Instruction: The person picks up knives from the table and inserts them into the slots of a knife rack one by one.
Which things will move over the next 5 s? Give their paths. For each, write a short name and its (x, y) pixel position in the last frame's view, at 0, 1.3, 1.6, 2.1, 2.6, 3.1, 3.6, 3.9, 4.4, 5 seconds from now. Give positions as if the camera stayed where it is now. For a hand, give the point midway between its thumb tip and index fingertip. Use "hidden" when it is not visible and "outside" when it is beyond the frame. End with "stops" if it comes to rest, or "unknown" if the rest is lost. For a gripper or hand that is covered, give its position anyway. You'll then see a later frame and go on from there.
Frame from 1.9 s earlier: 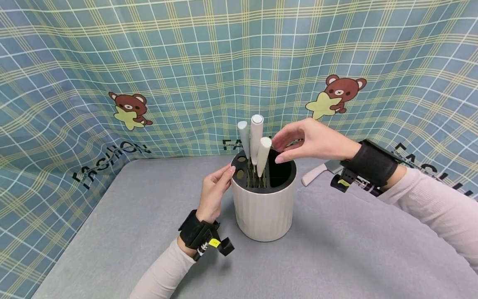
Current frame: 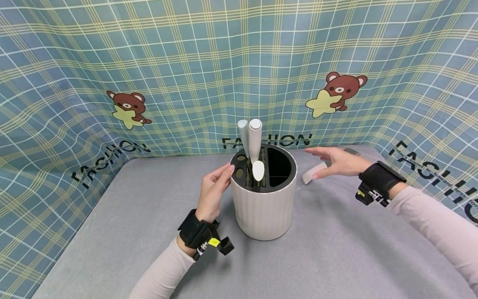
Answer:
right hand: (311, 163) (311, 171) (312, 172) (312, 172) (311, 174) (312, 174) (312, 176) stops

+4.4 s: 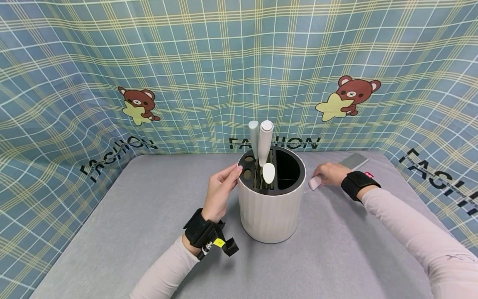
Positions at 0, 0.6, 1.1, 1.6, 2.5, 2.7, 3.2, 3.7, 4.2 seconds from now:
pink-handled kitchen knife: (336, 170) (336, 172) (336, 171) (334, 166) (337, 158) (338, 156) (343, 151) (349, 148) (356, 143)
right hand: (319, 181) (321, 181) (322, 176) (323, 170) (327, 158) (329, 154) (334, 145) (344, 138) (356, 133)

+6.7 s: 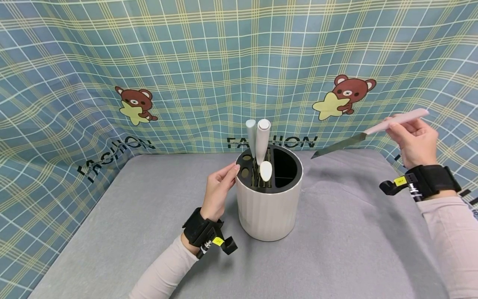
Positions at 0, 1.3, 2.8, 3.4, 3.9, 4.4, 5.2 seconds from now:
pink-handled kitchen knife: (367, 133) (365, 120) (353, 118) (343, 120) (338, 120) (333, 117) (326, 111)
right hand: (394, 119) (397, 105) (384, 102) (373, 103) (367, 101) (362, 96) (349, 83)

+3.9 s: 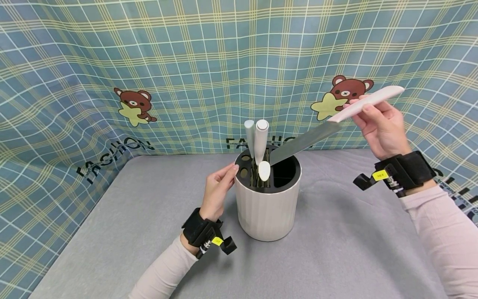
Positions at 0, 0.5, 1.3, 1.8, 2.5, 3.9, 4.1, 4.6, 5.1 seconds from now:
pink-handled kitchen knife: (335, 120) (331, 117) (324, 112) (318, 106) (301, 118) (280, 141) (278, 145) stops
right hand: (364, 102) (359, 96) (346, 84) (339, 77) (316, 97) (289, 129) (285, 133) (280, 139) (277, 137)

